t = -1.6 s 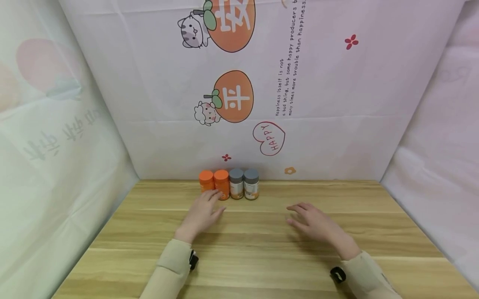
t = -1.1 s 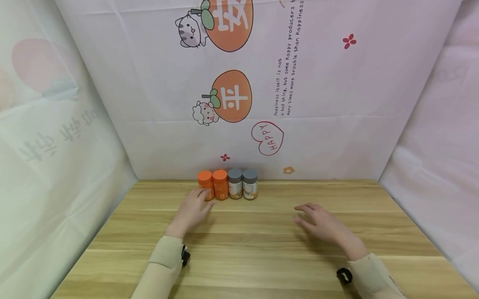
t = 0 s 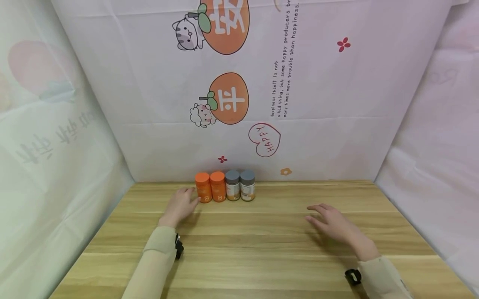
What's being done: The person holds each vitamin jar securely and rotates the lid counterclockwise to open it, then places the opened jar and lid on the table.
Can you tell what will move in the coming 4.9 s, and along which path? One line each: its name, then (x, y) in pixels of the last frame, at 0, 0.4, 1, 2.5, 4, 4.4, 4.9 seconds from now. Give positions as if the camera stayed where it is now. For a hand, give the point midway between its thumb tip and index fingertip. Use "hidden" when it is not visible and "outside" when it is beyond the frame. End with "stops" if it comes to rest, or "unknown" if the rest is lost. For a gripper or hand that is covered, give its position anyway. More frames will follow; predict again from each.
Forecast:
orange vitamin jar: (204, 188) (204, 188) (204, 188) (204, 187) (204, 194) (210, 195) (217, 194)
left hand: (202, 193) (202, 191) (207, 190) (211, 190) (210, 198) (214, 200) (219, 200)

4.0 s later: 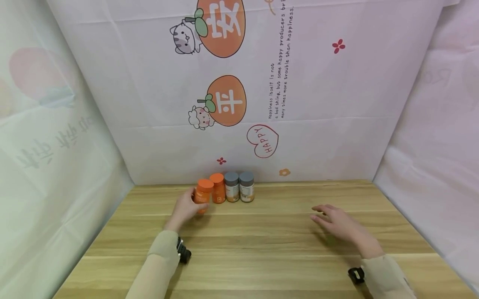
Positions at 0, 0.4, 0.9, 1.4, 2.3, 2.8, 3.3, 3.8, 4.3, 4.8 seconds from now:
orange vitamin jar: (203, 195) (209, 196) (216, 195) (225, 196) (238, 199) (245, 202) (253, 206) (256, 208) (258, 211) (260, 213)
left hand: (209, 200) (213, 202) (219, 201) (228, 203) (241, 206) (247, 208) (253, 212) (257, 215) (260, 216) (261, 219)
right hand: (317, 213) (314, 212) (309, 213) (303, 213) (294, 212) (289, 211) (282, 209) (277, 206) (272, 204) (270, 205)

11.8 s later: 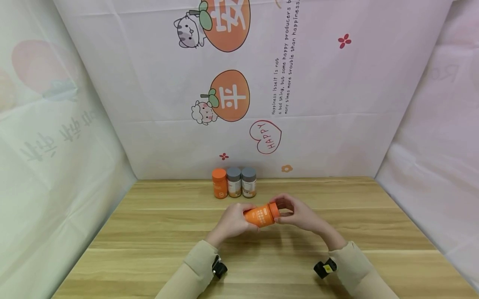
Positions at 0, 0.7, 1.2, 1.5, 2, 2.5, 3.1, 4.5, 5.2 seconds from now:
right hand: (277, 211) (279, 213) (278, 200) (278, 202) (278, 205) (278, 206) (278, 208) (282, 212) (280, 202)

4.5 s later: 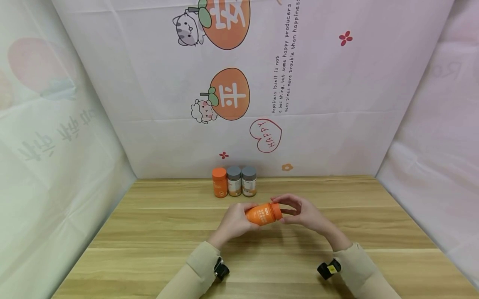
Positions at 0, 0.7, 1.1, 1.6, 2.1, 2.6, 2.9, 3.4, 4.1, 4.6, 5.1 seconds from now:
right hand: (282, 212) (281, 202) (281, 204) (281, 205) (280, 207) (280, 209) (281, 210) (281, 211) (281, 204) stops

